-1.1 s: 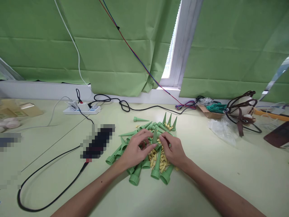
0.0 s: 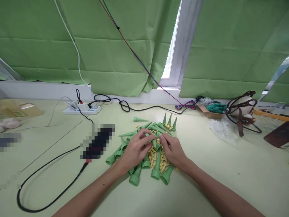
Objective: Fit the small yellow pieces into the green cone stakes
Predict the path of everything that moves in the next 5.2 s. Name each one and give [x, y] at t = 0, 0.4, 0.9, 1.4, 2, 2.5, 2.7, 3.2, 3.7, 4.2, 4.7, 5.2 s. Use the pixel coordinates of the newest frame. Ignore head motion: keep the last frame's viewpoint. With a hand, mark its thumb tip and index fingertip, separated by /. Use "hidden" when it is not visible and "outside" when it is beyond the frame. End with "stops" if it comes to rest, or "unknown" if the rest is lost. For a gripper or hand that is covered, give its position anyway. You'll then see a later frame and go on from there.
green cone stake: [155, 143] [158, 137] [156, 143] [156, 141] [156, 141] [154, 143] [154, 140] [155, 140] [154, 137] [155, 139] [156, 143] [157, 138]
small yellow piece: [158, 140] [162, 136] [160, 138] [160, 140] [161, 139] [159, 140] [159, 139] [159, 139] [158, 139] [158, 140] [158, 140] [162, 137]
left hand: [151, 142]/[158, 140] [151, 136]/[151, 137] [155, 139]/[149, 146] [157, 144]/[154, 139] [153, 144]/[156, 139] [148, 143]/[155, 139] [150, 140]/[152, 139] [153, 137]/[148, 147] [156, 141]/[154, 142] [154, 142]/[154, 142] [153, 143]/[158, 139] [152, 136]/[150, 147]
right hand: [161, 137]/[164, 146] [165, 134]/[168, 143] [163, 137]/[163, 144] [163, 137]/[165, 146] [162, 139]/[164, 147] [161, 139]/[165, 149] [162, 138]/[163, 147] [162, 138]/[158, 142] [162, 138]/[160, 143] [161, 138]/[162, 145] [160, 138]/[165, 147] [165, 136]/[164, 142]

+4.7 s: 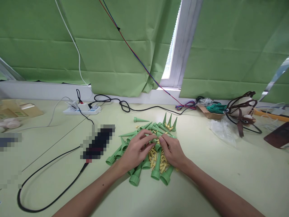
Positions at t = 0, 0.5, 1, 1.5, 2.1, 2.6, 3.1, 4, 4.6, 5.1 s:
left hand: [153, 143]/[158, 139] [152, 137]/[150, 148] [154, 139]/[147, 150] [155, 140]/[151, 145] [156, 146]/[156, 138] [150, 145]/[158, 141] [151, 138]/[152, 140] [157, 143]/[150, 150] [155, 143]/[155, 141] [154, 145]/[159, 141]
right hand: [160, 138]/[165, 147] [165, 136]/[164, 143] [162, 138]/[160, 143] [163, 139]/[159, 142] [163, 139]/[167, 148] stops

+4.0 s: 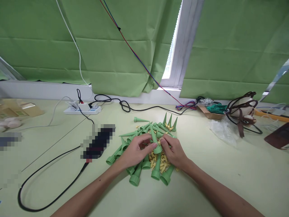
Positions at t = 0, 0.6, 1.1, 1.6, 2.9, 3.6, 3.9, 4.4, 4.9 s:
small yellow piece: [159, 142] [159, 141] [160, 141] [163, 137] [162, 142] stops
left hand: [157, 143]/[151, 150] [156, 143]/[155, 141] [154, 145]/[159, 141] [153, 138]/[154, 139] [159, 150]/[156, 143] [155, 144]/[156, 138] [153, 137]/[149, 149] [156, 140]/[148, 151] [158, 144]/[151, 148]

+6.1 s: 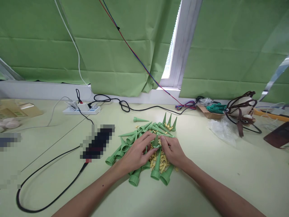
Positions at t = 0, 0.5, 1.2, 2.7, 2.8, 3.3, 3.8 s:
left hand: [156, 148]/[160, 142] [151, 138]/[154, 135] [157, 141]/[150, 149] [151, 134]/[148, 153] [151, 133]/[150, 153] [153, 137]/[149, 149] [158, 146]/[149, 149]
right hand: [161, 137]/[167, 148] [162, 135]/[166, 146] [162, 137]/[163, 146] [160, 138]/[162, 146] [159, 139]/[160, 147] [160, 139]/[161, 146] [161, 138]/[165, 147]

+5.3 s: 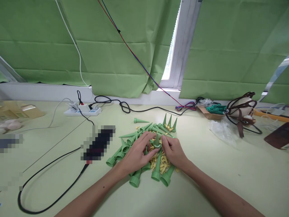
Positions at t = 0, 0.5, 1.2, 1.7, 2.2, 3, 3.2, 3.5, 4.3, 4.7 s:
left hand: [157, 148]/[159, 138] [154, 139]/[152, 149] [160, 150]/[153, 146] [159, 150]/[155, 143] [153, 144]/[157, 138] [155, 139]/[153, 148] [156, 139]/[155, 145] [157, 142]/[155, 143] [155, 145]/[160, 140] [152, 143]/[157, 137]

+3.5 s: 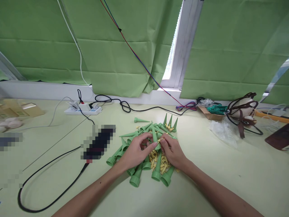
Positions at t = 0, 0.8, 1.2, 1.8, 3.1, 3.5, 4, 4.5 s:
green cone stake: [156, 140] [157, 143] [157, 141] [156, 144] [158, 143] [158, 145] [158, 147] [159, 143]
left hand: [157, 142]/[155, 143] [155, 145]/[160, 140] [152, 143]/[157, 137] [155, 139]/[148, 152] [160, 150]/[158, 142] [157, 149]/[161, 145] [151, 148]/[160, 144] [154, 138]/[152, 149]
right hand: [161, 138]/[163, 147] [161, 137]/[165, 149] [162, 136]/[165, 148] [162, 139]/[162, 148] [163, 137]/[167, 153] [163, 138]/[166, 154] [163, 138]/[166, 154] [165, 137]/[168, 149]

